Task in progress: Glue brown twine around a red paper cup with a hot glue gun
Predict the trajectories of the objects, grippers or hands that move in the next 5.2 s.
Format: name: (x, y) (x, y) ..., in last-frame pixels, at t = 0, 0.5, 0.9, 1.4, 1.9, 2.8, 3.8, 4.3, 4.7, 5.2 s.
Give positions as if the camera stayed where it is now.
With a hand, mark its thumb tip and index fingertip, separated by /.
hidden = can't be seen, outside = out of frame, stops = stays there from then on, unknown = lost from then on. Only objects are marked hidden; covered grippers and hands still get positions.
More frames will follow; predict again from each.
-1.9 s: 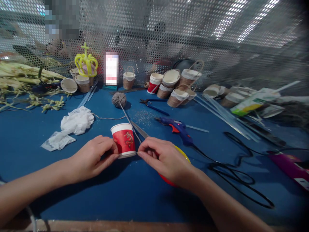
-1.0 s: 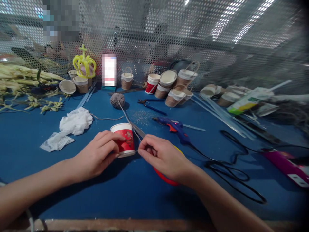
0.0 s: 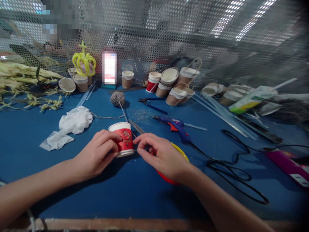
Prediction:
left hand: (113, 150)/(116, 155) (114, 150)/(117, 155) (114, 150)/(117, 155) (114, 150)/(117, 156) (115, 150)/(117, 156) (114, 151)/(116, 156) (120, 153)/(108, 147) (111, 142)/(108, 124) (119, 136)/(121, 133) (122, 142)/(123, 140)
right hand: (141, 149)/(142, 155) (141, 150)/(143, 157) (140, 151)/(142, 157) (139, 151)/(140, 156) (138, 152)/(139, 157) (138, 151)/(138, 156) (138, 151)/(138, 156) (139, 152)/(137, 155) (142, 146)/(138, 144) (144, 138)/(140, 134)

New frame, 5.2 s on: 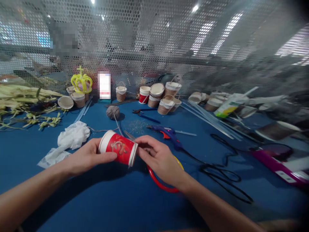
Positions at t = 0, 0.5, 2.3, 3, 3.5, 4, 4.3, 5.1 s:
red paper cup: (119, 148) (109, 137) (109, 135) stops
blue hot glue gun: (168, 133) (166, 131) (161, 139) (159, 140) (160, 141) (161, 136) (158, 136) (157, 140)
brown twine: (118, 126) (115, 122) stops
left hand: (117, 153)/(118, 151) (108, 134)/(113, 136) (105, 128)/(111, 132) (105, 129)/(111, 132) (105, 129)/(111, 132) (106, 130)/(111, 134) (106, 130)/(111, 134) (104, 128)/(110, 132)
right hand: (137, 148)/(134, 145) (167, 128)/(173, 133) (147, 149)/(152, 158) (148, 153)/(146, 150) (154, 153)/(145, 153) (145, 146)/(152, 159) (144, 145)/(149, 158) (144, 150)/(151, 160)

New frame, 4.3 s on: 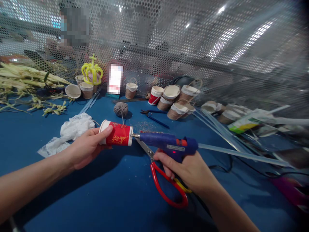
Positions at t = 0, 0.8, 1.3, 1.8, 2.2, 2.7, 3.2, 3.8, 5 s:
red paper cup: (117, 134) (117, 133) (117, 134) (118, 136) (118, 136) (118, 134) (118, 133) (120, 137) (126, 157)
blue hot glue gun: (171, 143) (169, 147) (169, 145) (171, 143) (172, 145) (173, 143) (175, 142) (182, 133) (166, 139)
brown twine: (123, 120) (123, 120) (123, 120) (123, 120) (123, 120) (123, 120) (123, 119) (125, 121) (130, 132)
left hand: (114, 128)/(119, 132) (112, 125)/(117, 130) (113, 126)/(118, 131) (115, 128)/(119, 133) (113, 127)/(118, 131) (113, 127)/(119, 130) (115, 129)/(120, 131) (119, 140)/(119, 135) (130, 153)/(131, 160)
right hand: (155, 152)/(158, 167) (154, 157)/(160, 169) (154, 155)/(156, 163) (156, 153)/(157, 160) (155, 155)/(157, 161) (157, 153)/(157, 161) (159, 152)/(157, 160) (169, 141)/(162, 147) (155, 147)/(146, 147)

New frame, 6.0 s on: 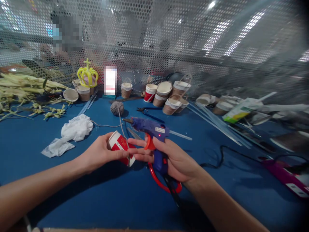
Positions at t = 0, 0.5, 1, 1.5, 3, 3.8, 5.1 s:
red paper cup: (122, 148) (122, 149) (110, 136) stops
blue hot glue gun: (154, 130) (149, 128) (157, 138) (155, 145) hidden (157, 143) (157, 134)
brown twine: (122, 126) (120, 127) (115, 120) stops
left hand: (131, 152)/(124, 144) (130, 153)/(123, 145) (117, 132)/(115, 132) (114, 128)/(113, 129) (114, 129)/(115, 129) (115, 129)/(116, 130) (115, 131)/(111, 129)
right hand: (149, 136)/(138, 132) (145, 136)/(136, 138) (145, 150)/(144, 153) (144, 157)/(147, 160) unknown

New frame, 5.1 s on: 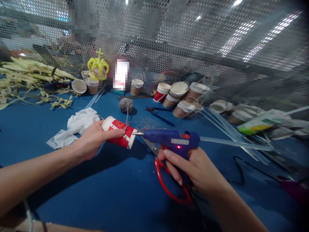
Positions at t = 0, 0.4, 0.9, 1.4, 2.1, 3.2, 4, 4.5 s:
blue hot glue gun: (174, 140) (175, 138) (169, 148) (168, 151) (174, 142) (179, 132) (185, 133) (185, 133)
scissors with red and yellow handles: (161, 166) (161, 166) (161, 166) (161, 166) (161, 166) (161, 166) (167, 171) (180, 161)
right hand: (162, 150)/(159, 160) (163, 148)/(159, 157) (156, 158)/(159, 168) (157, 161)/(166, 175) (161, 151)/(163, 162) (176, 128)/(177, 140) (151, 152)/(153, 151) (171, 147)/(170, 140)

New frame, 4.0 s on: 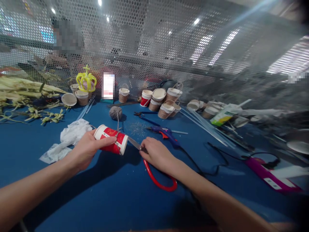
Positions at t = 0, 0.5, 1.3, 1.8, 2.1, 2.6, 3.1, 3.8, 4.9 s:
red paper cup: (112, 140) (111, 139) (113, 141) (114, 142) (116, 144) (120, 149) (119, 152) (124, 152) (122, 150)
blue hot glue gun: (166, 133) (166, 133) (156, 123) (160, 126) stops
scissors with red and yellow handles: (152, 164) (160, 153) (164, 151) stops
brown twine: (118, 124) (118, 124) (119, 125) (119, 124) (119, 125) (127, 128) (133, 128) (137, 129) (137, 131)
twine-wrapped paper cup: (159, 96) (159, 96) (158, 96) (152, 112) stops
left hand: (118, 138)/(113, 135) (117, 137)/(113, 135) (119, 138)/(116, 135) (119, 140)/(116, 138) (123, 144)/(118, 141) (126, 155)/(123, 150) (124, 147)/(121, 148) (125, 152)/(124, 152) (123, 149)/(123, 149)
right hand: (141, 152)/(143, 151) (158, 145)/(157, 139) (162, 131)/(165, 132) (173, 136)/(173, 136) (159, 126)/(156, 133) (126, 143)/(125, 142) (135, 140)/(135, 143) (139, 136)/(140, 142) (140, 133)/(141, 139)

